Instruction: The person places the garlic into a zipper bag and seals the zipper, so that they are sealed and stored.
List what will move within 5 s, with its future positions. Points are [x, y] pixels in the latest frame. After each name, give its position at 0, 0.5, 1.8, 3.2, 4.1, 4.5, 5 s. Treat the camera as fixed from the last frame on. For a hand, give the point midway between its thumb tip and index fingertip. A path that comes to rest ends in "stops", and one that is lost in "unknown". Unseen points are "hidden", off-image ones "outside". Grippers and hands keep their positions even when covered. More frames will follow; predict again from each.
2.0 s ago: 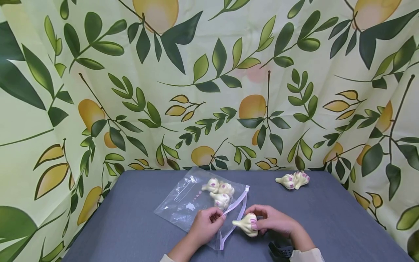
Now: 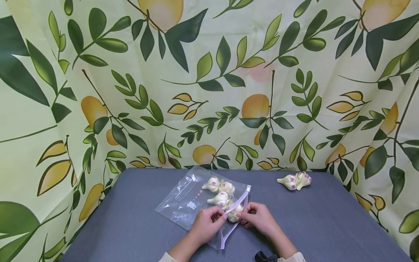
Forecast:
white garlic bulb: [234, 213] [228, 202] stops
white garlic bulb: [289, 182] [289, 182] [289, 182] [274, 193] [262, 204] [250, 216] [238, 217]
right hand: [243, 218] [238, 213] [279, 187] [274, 195] [263, 199] [251, 213] [239, 219]

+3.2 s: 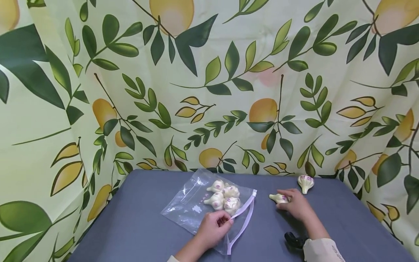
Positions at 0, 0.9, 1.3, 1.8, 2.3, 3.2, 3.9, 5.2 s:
white garlic bulb: [281, 199] [269, 209] [256, 221] [244, 222] [245, 221] [240, 221] [239, 222] [228, 213]
right hand: [281, 200] [270, 204] [258, 218] [245, 224] [246, 223] [245, 221] [244, 223] [236, 226]

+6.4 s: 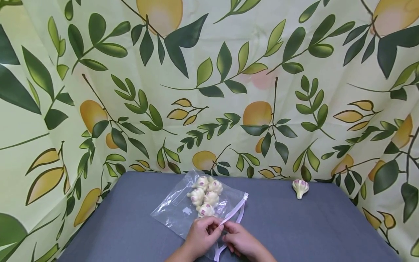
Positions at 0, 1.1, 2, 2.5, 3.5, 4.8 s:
white garlic bulb: [301, 188] hidden [266, 221] [261, 223] [238, 230] [223, 221]

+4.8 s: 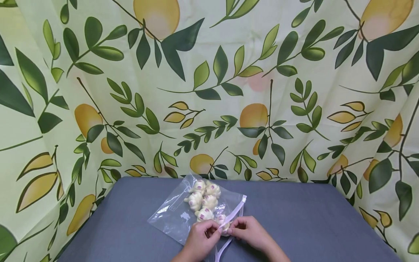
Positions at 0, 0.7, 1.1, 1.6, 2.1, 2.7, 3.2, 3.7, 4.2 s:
white garlic bulb: [223, 224] [227, 207] [225, 208] [226, 209] [223, 204] [227, 212] stops
left hand: [223, 235] [224, 235] [224, 236] [224, 236] [224, 236] [227, 241] [231, 248] [235, 256] [237, 254]
right hand: [231, 235] [223, 232] [234, 227] [232, 222] [228, 224] [241, 218] [238, 215] [236, 221] [234, 219]

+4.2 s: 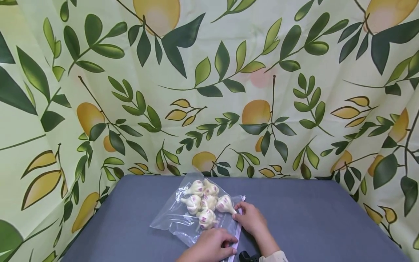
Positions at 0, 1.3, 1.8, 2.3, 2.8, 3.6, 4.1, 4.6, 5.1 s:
left hand: [240, 251] [247, 192] [248, 198] [245, 194] [243, 191] [240, 190] stops
right hand: [237, 216] [245, 203] [246, 200] [243, 203] [240, 208] [238, 216] [238, 232] [236, 246] [235, 254]

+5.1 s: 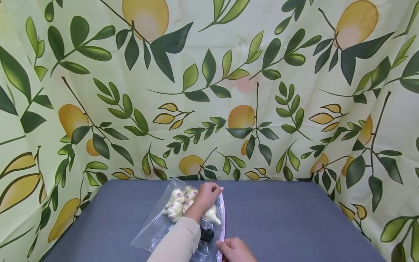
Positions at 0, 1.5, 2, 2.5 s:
right hand: [222, 255] outside unknown

